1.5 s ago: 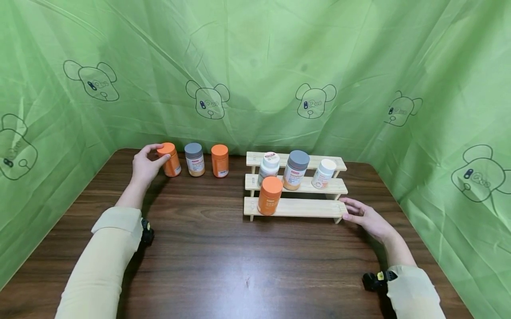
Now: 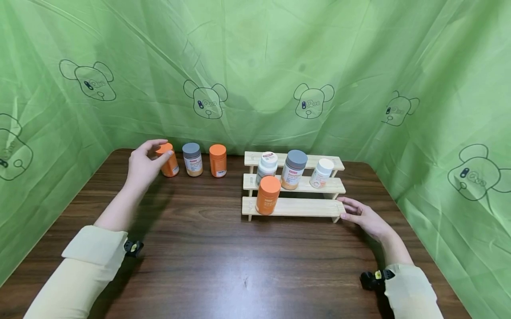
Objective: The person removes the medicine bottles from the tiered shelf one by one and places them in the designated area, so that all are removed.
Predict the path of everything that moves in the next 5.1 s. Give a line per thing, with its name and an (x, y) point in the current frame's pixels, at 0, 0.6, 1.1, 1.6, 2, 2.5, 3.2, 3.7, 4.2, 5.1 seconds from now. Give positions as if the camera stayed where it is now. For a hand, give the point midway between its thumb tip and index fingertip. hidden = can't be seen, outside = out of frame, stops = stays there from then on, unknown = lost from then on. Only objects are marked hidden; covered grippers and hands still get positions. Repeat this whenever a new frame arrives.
white bottle with blue and gold label: (267, 167) (267, 167) (267, 167) (267, 167) (267, 167) (267, 167) (267, 167) (267, 168) (266, 167) (252, 166)
left hand: (166, 145) (186, 147) (206, 150) (221, 148) (235, 144) (252, 142) (267, 150) (269, 157) (268, 156) (255, 152)

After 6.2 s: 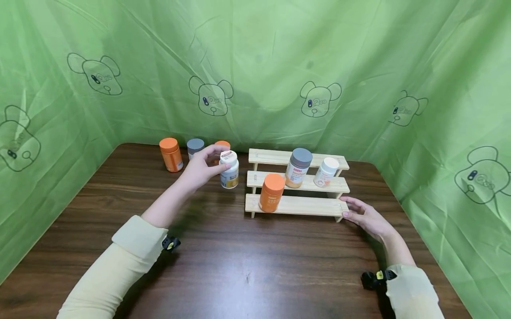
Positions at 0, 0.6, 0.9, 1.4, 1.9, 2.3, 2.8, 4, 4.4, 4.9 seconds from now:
white bottle with blue and gold label: (229, 169) (221, 175) stops
left hand: (227, 157) (218, 163) (217, 164) (217, 166) (218, 166) (217, 165) (216, 159) (248, 141) (264, 140) (282, 143)

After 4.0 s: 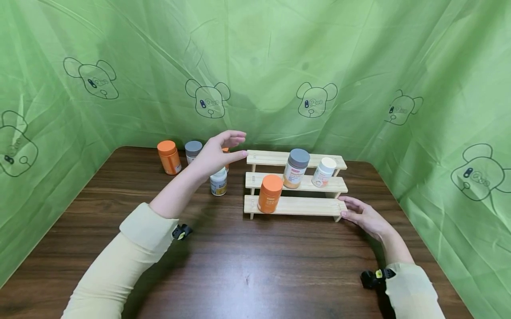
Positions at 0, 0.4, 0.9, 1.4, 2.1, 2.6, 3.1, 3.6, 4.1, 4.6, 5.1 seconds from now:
gray-capped supplement bottle: (296, 168) (296, 168) (296, 168) (296, 168) (296, 168) (296, 169) (296, 169) (295, 168) (295, 165) (293, 158) (285, 150)
left hand: (245, 143) (261, 141) (279, 145) (291, 151) (298, 153) (299, 156) (300, 157) (299, 155) (299, 152) (297, 145) (287, 135)

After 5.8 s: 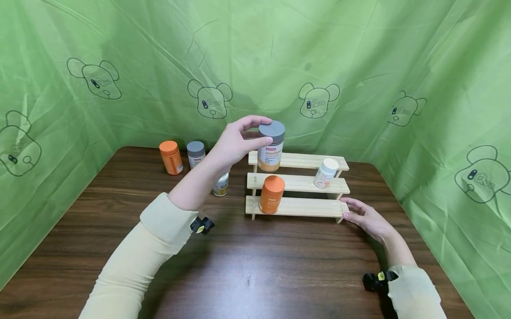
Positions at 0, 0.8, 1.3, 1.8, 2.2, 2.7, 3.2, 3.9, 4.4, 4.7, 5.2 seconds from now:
gray-capped supplement bottle: (271, 146) (248, 149) (231, 150) (215, 153) (203, 158) (195, 163) (195, 170) (196, 176) stops
left hand: (270, 130) (244, 131) (225, 133) (208, 138) (196, 144) (187, 151) (187, 160) (189, 166) (188, 167) (187, 164) (187, 158)

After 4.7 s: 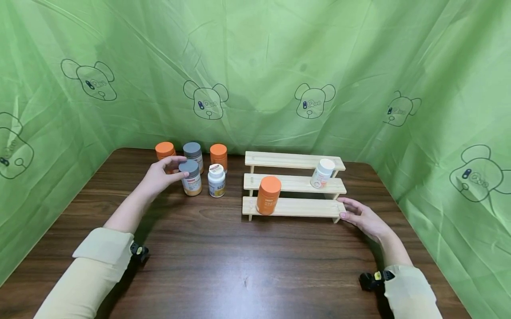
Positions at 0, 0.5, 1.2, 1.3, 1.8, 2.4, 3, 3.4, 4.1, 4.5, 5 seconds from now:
left hand: (183, 165) (183, 159) (195, 147) (198, 145) (217, 136) (252, 135) (291, 141) (308, 149) (320, 158) (324, 162) (323, 164)

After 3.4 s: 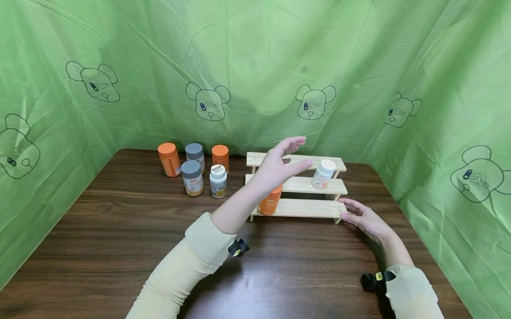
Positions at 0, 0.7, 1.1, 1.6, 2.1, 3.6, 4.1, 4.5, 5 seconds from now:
white bottle with pale orange label: (323, 175) (323, 175) (323, 175) (323, 175) (324, 175) (319, 176) (322, 174) (318, 169) (305, 164)
left hand: (309, 149) (321, 159) (325, 163) (324, 165) (326, 167) (322, 171) (325, 169) (320, 162) (307, 156)

